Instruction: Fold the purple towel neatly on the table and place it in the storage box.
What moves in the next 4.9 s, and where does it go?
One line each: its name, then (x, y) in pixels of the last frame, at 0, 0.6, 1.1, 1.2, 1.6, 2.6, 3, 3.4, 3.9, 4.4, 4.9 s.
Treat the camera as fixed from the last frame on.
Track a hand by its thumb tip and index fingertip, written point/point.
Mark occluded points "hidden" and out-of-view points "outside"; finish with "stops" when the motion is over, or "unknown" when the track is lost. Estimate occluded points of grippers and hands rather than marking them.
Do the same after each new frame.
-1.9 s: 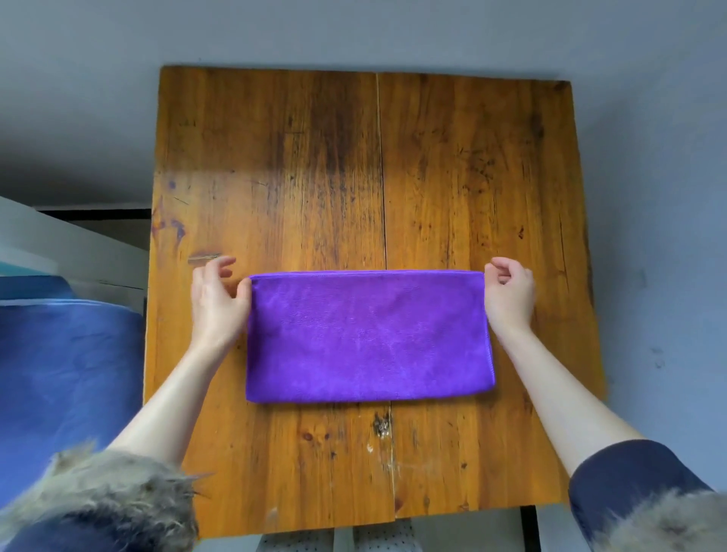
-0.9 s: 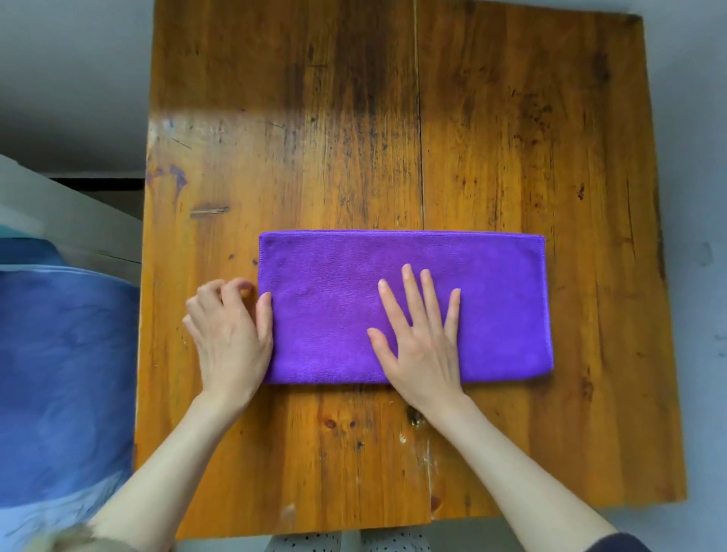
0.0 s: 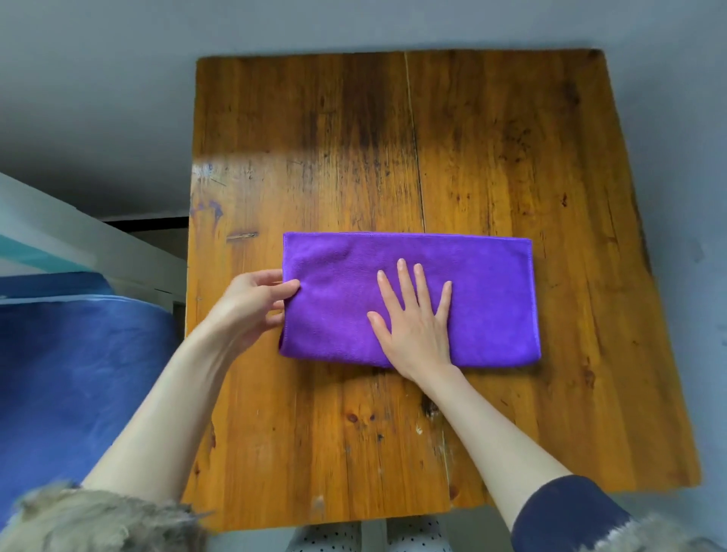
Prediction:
purple towel: (409, 298) (471, 298) (469, 297) (471, 296) (474, 296) (479, 297) (479, 297) (476, 297) (475, 302) (475, 335) (270, 516)
left hand: (301, 283)/(307, 279) (501, 290)/(489, 273) (532, 291)/(519, 274) (531, 282)/(528, 269) (475, 299)/(462, 263) (464, 292)/(451, 251) (464, 286)/(446, 246) (431, 289)/(413, 255) (429, 304)/(416, 271) (427, 348)/(408, 305) outside/(106, 514)
right hand: (373, 311)/(384, 276) (549, 340)/(532, 329) (548, 331)/(528, 335) (543, 324)/(527, 339) (513, 277)/(519, 291) (491, 286)/(499, 248) (506, 280)/(506, 245) (528, 282)/(531, 276) (522, 290)/(512, 301) (518, 315)/(506, 295) (342, 414)/(309, 377)

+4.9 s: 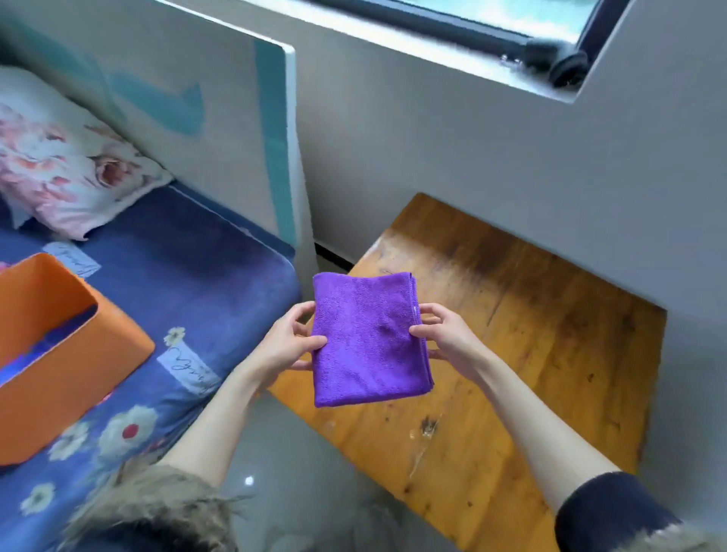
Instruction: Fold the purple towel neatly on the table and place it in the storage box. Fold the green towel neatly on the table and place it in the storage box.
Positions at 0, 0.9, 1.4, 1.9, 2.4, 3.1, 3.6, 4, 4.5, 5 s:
purple towel: (369, 338) outside outside outside outside outside outside outside outside hidden
left hand: (326, 338)/(323, 302) outside outside outside outside (30, 410)/outside outside outside (11, 372)/(67, 342) unknown
right hand: (411, 330)/(407, 312) outside (8, 325)/(3, 319) (49, 362)/(41, 356) (46, 355)/(49, 351) (48, 386)/(22, 353) (26, 333)/(20, 302) outside/(34, 245) (22, 425)/(124, 391) unknown

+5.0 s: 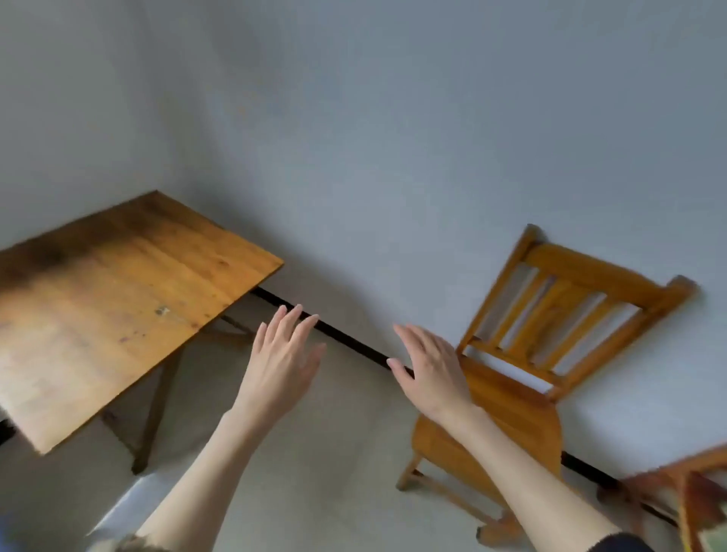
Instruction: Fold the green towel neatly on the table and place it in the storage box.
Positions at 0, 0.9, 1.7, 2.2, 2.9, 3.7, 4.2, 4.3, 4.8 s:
green towel: (716, 539) (716, 539) (716, 539) (716, 539) outside outside outside outside (466, 474)
left hand: (319, 348)/(313, 319) outside outside outside outside outside outside outside (541, 428)/(540, 433)
right hand: (390, 354)/(395, 321) outside outside outside outside outside outside outside (554, 344)/(538, 338)

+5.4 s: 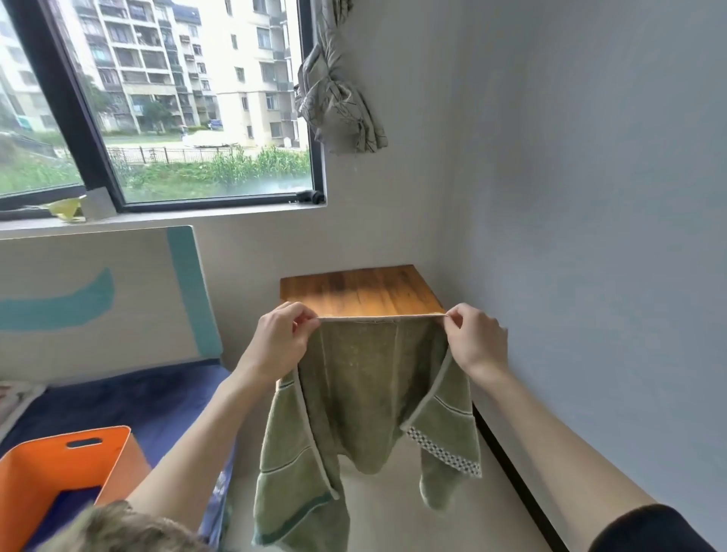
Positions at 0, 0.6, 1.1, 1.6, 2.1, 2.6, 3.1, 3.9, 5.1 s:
green towel: (366, 404) (363, 315) (350, 306) (358, 299) (354, 310) (353, 310) (340, 308) (341, 319) (353, 314)
left hand: (312, 318)/(314, 321) (332, 284)/(332, 286) (328, 280)/(327, 282) (331, 274)/(331, 276) (335, 315)/(330, 314) (323, 324)/(324, 323) (284, 297)/(277, 290) (322, 327)/(317, 313) (399, 313)/(393, 300)
right hand: (447, 309)/(447, 319) (419, 271)/(414, 276) (392, 272)/(389, 276) (381, 268)/(380, 270) (357, 302)/(356, 300) (347, 318)/(351, 314) (344, 318)/(347, 310) (347, 328)/(353, 311) (422, 295)/(431, 306)

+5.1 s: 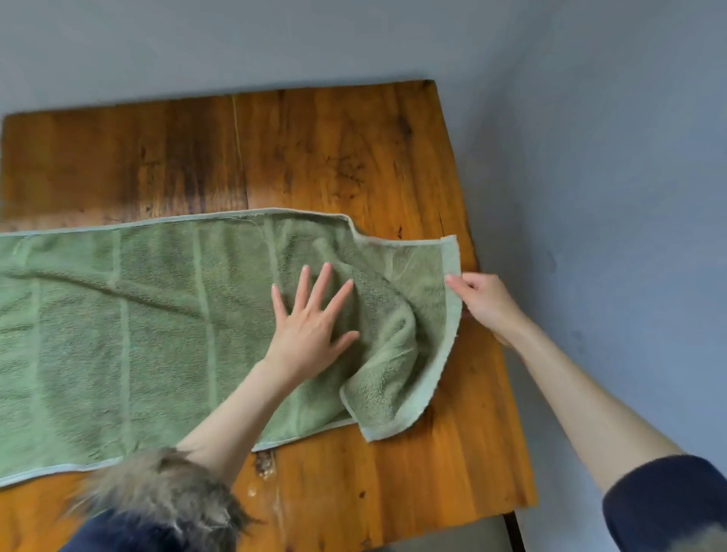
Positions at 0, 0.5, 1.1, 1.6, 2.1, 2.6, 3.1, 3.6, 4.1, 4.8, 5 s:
green towel: (216, 336) (263, 326) (263, 326) (268, 327) (258, 325) (245, 325) (196, 328) (183, 332) (199, 330) (291, 368) (293, 374)
left hand: (360, 329)/(350, 273) (365, 347)/(362, 268) (415, 357)/(412, 282) (447, 348)/(434, 313) (428, 353)/(430, 351) (383, 339)/(382, 348) (139, 372)/(137, 379) outside (34, 394)/(17, 379) (171, 336)/(164, 320) (180, 331)/(172, 320)
right hand: (439, 270)/(456, 306) (444, 278)/(451, 249) (484, 317)/(501, 284) (489, 324)/(491, 326) (485, 240)/(489, 239) (460, 194)/(455, 200) (230, 168)/(231, 177) (9, 229)/(6, 237) (193, 287)/(205, 236) (368, 358)/(381, 357) (382, 344)/(394, 376)

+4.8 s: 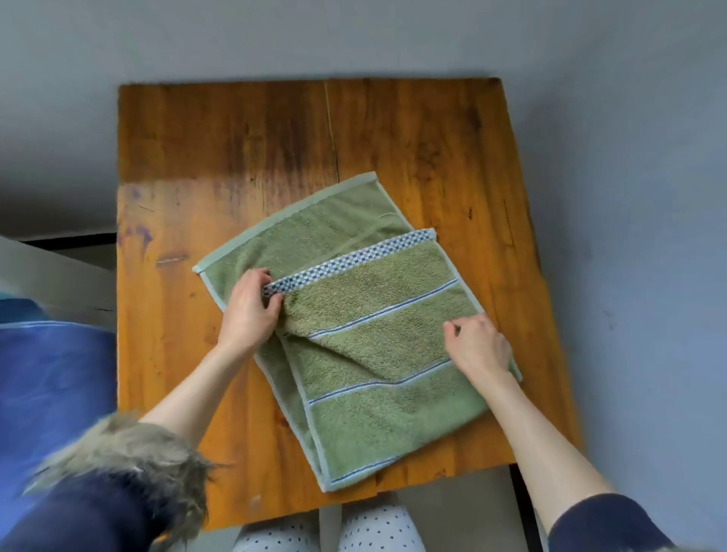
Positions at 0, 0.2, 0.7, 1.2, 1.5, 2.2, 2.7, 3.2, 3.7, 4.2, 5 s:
green towel: (363, 330) (366, 335) (377, 335) (384, 336) (377, 330) (365, 321) (365, 322) (363, 324) (348, 262) (368, 113) (339, 169)
left hand: (282, 290)/(272, 277) (288, 287)/(278, 278) (270, 291)/(272, 294) (258, 302)/(257, 305) (218, 294)/(220, 299) (215, 261)/(213, 263) (231, 270)/(226, 269) (235, 261)/(227, 265) (90, 188)/(113, 205) unknown
right hand: (448, 318)/(453, 320) (459, 307)/(471, 334) (439, 251)/(445, 252) (466, 237)/(457, 237) (463, 193)/(453, 192) (390, 178)/(387, 175) (380, 188)/(382, 186) (401, 189)/(403, 188) (573, 126)/(575, 119) unknown

